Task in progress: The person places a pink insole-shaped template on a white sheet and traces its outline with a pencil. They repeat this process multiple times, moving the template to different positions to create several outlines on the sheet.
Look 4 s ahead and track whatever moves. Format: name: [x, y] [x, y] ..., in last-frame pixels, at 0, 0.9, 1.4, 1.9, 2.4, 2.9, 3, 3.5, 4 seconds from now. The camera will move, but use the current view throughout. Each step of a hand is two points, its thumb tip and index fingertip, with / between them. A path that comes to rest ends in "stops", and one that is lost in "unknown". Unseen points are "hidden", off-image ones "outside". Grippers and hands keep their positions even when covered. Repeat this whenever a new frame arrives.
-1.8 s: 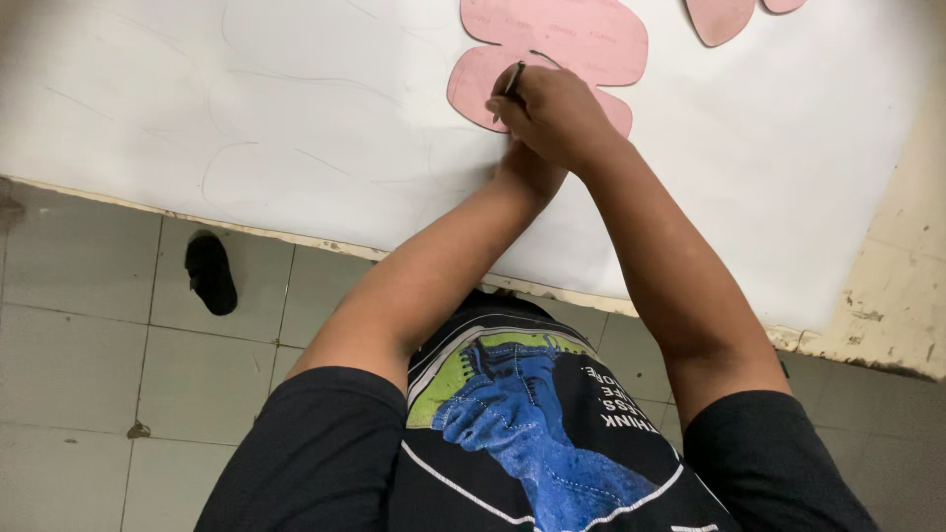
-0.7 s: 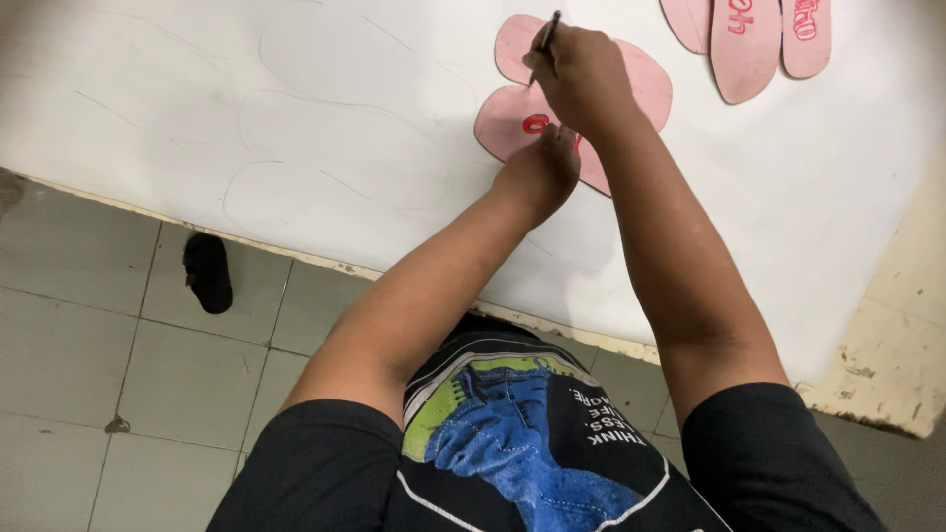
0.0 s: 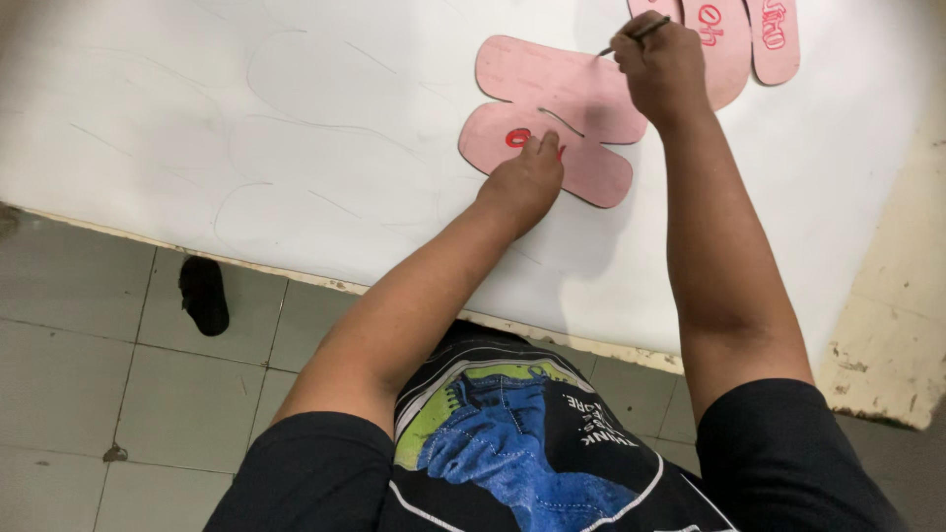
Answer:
pink double-insole template marked Niro: [554, 120] [542, 126] [540, 128] [540, 120] [539, 113] [531, 106] [529, 102] [540, 110] [659, 271]
dark pencil: [634, 35] [658, 199] [517, 184] [590, 181] [571, 120] [648, 145] [649, 167] [632, 177] [728, 312]
left hand: [537, 179]/[540, 160] [519, 176]/[522, 175] [523, 155]/[531, 158] [515, 163]/[525, 159] [510, 167]/[519, 159] [498, 158]/[514, 149] [491, 156]/[511, 145] [513, 182]/[530, 163] [579, 323]/[588, 289]
right hand: [619, 36]/[623, 41] [641, 193]/[642, 193] [500, 185]/[505, 177] [568, 164]/[566, 169] [559, 109]/[555, 114] [624, 134]/[618, 144] [631, 167]/[629, 171] [599, 188]/[614, 187] [703, 329]/[710, 314]

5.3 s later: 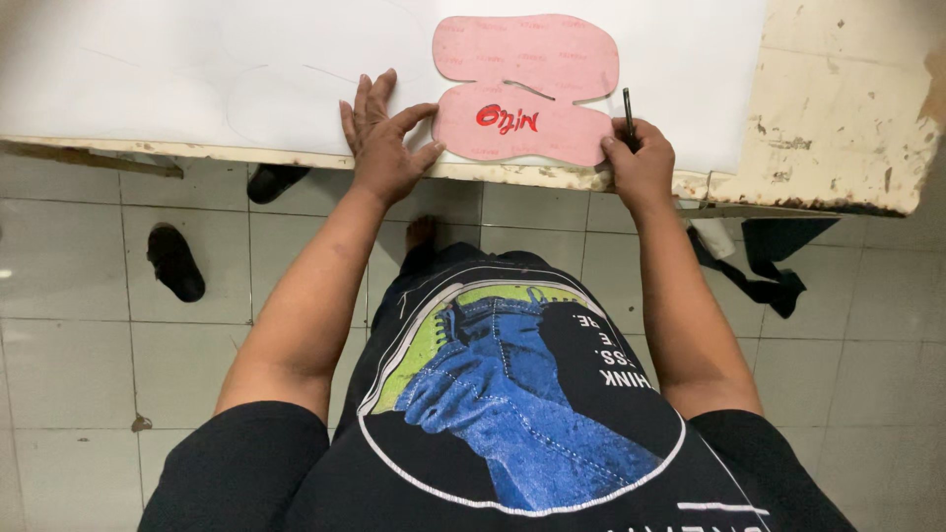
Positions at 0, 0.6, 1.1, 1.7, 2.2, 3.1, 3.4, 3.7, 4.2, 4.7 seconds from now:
dark pencil: [630, 126] [626, 135] [631, 134] [628, 138] [632, 141] [629, 142] [626, 142] [631, 143] [633, 144] [570, 80]
left hand: [442, 151]/[435, 113] [440, 149]/[433, 113] [439, 153]/[432, 117] [441, 152]/[435, 118] [441, 152]/[436, 120] [443, 152]/[438, 121] [441, 153]/[435, 121] [436, 156]/[427, 116] [445, 153]/[439, 122] [503, 143]/[497, 130]
right hand: [608, 140]/[614, 130] [603, 147]/[613, 124] [604, 148]/[614, 135] [611, 146]/[619, 132] [610, 150]/[612, 134] [608, 152]/[616, 132] [607, 154]/[615, 133] [608, 156]/[616, 133] [609, 155]/[617, 132] [554, 87]/[562, 91]

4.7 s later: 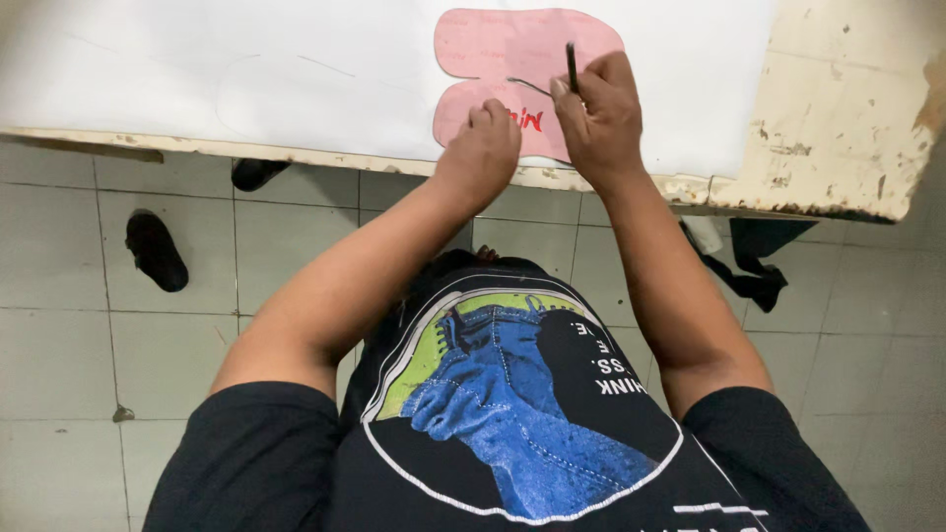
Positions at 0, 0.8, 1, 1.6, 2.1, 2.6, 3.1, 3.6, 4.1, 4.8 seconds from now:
dark pencil: [573, 80] [493, 37] [459, 26] outside [618, 91] [641, 166] [492, 157] [553, 112] [565, 71] [647, 121]
left hand: [501, 140]/[494, 127] [500, 130]/[495, 106] [497, 131]/[494, 122] [496, 138]/[502, 120] [502, 143]/[525, 123] [493, 142]/[525, 127] [522, 100]/[516, 119] [503, 141]/[518, 124] [500, 135]/[512, 123] [490, 148]/[513, 119]
right hand: [557, 86]/[564, 91] [474, 45]/[486, 50] [444, 35]/[456, 40] outside [601, 92]/[605, 90] [625, 162]/[631, 158] [476, 159]/[479, 149] [532, 101]/[534, 105] [545, 70]/[546, 68] [634, 128]/[629, 142]

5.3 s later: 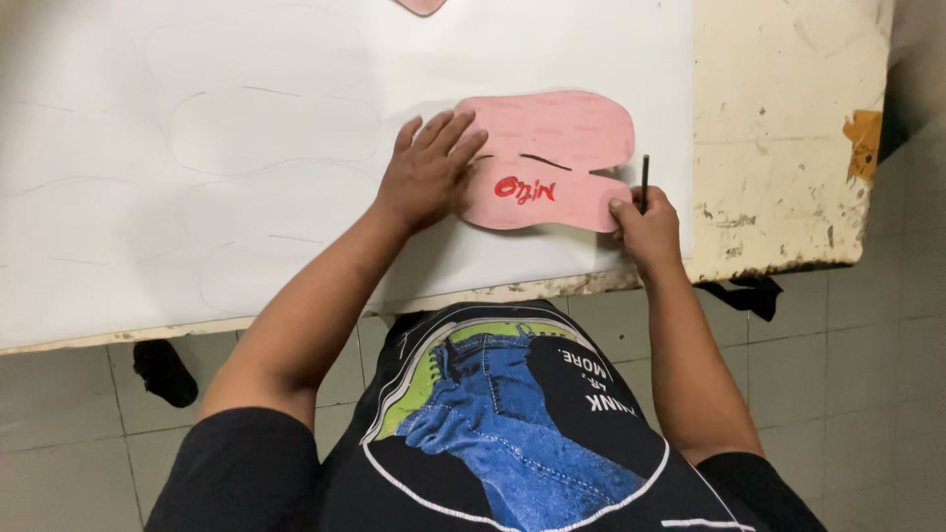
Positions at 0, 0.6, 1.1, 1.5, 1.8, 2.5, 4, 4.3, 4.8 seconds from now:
pink double-insole template marked Niro: [542, 161] [516, 170] [482, 93] [468, 84] stops
dark pencil: [645, 194] [629, 207] [611, 126] [586, 123] [581, 123] [571, 126] stops
pile of pink numbered insole templates: [421, 4] outside hidden hidden hidden hidden hidden hidden hidden
left hand: [466, 171]/[477, 135] outside [327, 128]/[327, 101] [388, 151]/[373, 119] [386, 154]/[377, 122] [393, 153]/[375, 118] [392, 158]/[376, 126] [391, 159]/[376, 127] [417, 151]/[429, 140]
right hand: [612, 203]/[619, 202] [596, 213]/[605, 209] [571, 138]/[583, 128] [556, 136]/[563, 122] [557, 145]/[566, 120] [549, 153]/[564, 100] [546, 151]/[563, 99] [547, 154]/[561, 103] [546, 153]/[565, 108]

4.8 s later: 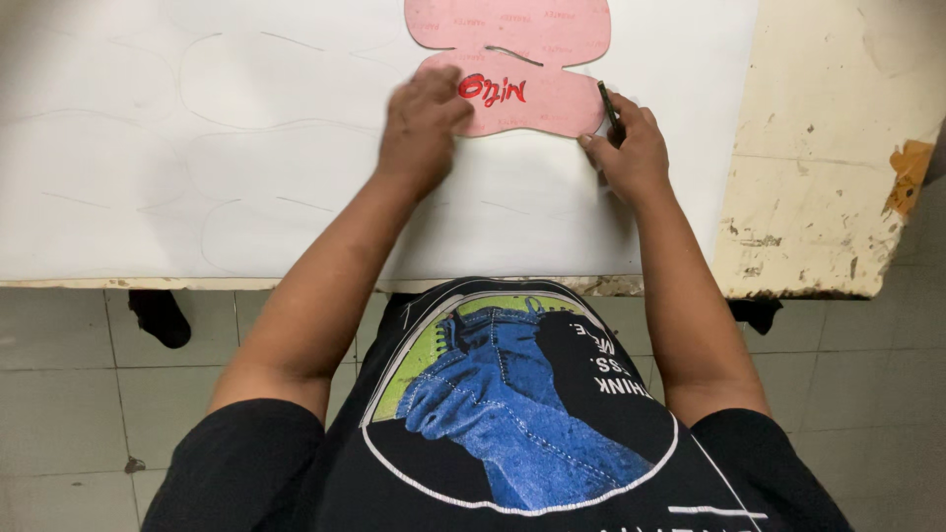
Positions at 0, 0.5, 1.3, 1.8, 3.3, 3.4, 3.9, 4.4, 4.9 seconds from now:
pink double-insole template marked Niro: [510, 55] [509, 49] [506, 42] [506, 30] [512, 45] [511, 44] [514, 41] [516, 30] [509, 39]
dark pencil: [612, 115] [486, 93] [416, 26] outside [634, 122] [616, 124] [504, 118] [556, 11] [621, 36]
left hand: [452, 122]/[467, 112] [534, 159]/[536, 130] [533, 134]/[531, 95] [526, 141]/[522, 109] [529, 113]/[521, 119] [532, 73]/[519, 91] [512, 70]/[525, 83] [513, 107]/[519, 101] [498, 108]/[507, 96]
right hand: [583, 142]/[610, 97] [470, 106]/[477, 107] [400, 36]/[412, 35] outside [615, 119]/[623, 117] [592, 122]/[601, 120] [483, 124]/[485, 117] [537, 4]/[533, 12] [613, 20]/[602, 38]

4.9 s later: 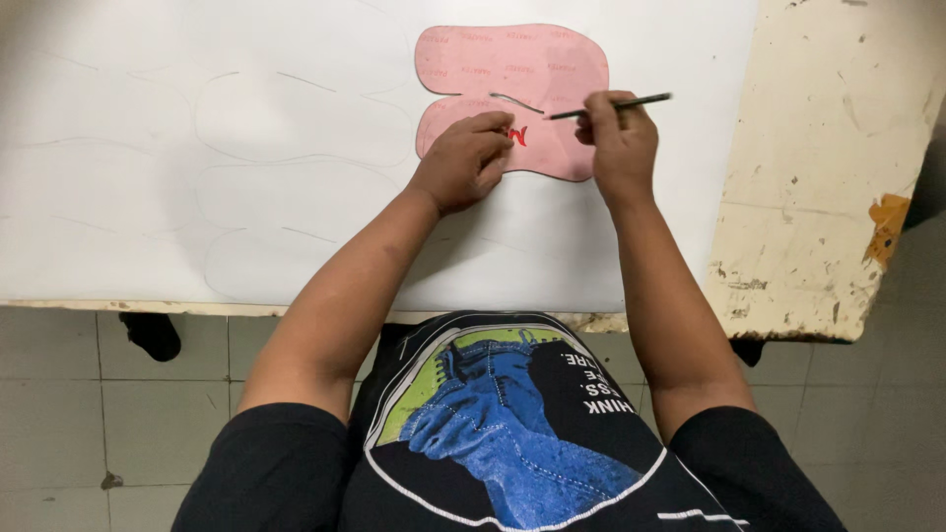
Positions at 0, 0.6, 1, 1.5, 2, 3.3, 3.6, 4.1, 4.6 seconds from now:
pink double-insole template marked Niro: [511, 103] [497, 114] [248, 196] [375, 146] [261, 188] outside outside outside outside
dark pencil: [609, 106] [632, 119] [659, 113] [511, 138] [381, 160] outside outside outside outside
left hand: [500, 161]/[509, 151] [419, 157]/[421, 140] [327, 212]/[350, 212] [316, 236]/[331, 228] [192, 246]/[196, 223] outside outside outside outside
right hand: [602, 94]/[593, 106] [619, 119]/[607, 132] [636, 112]/[614, 121] [507, 132]/[482, 158] [351, 171]/[353, 166] outside outside outside outside

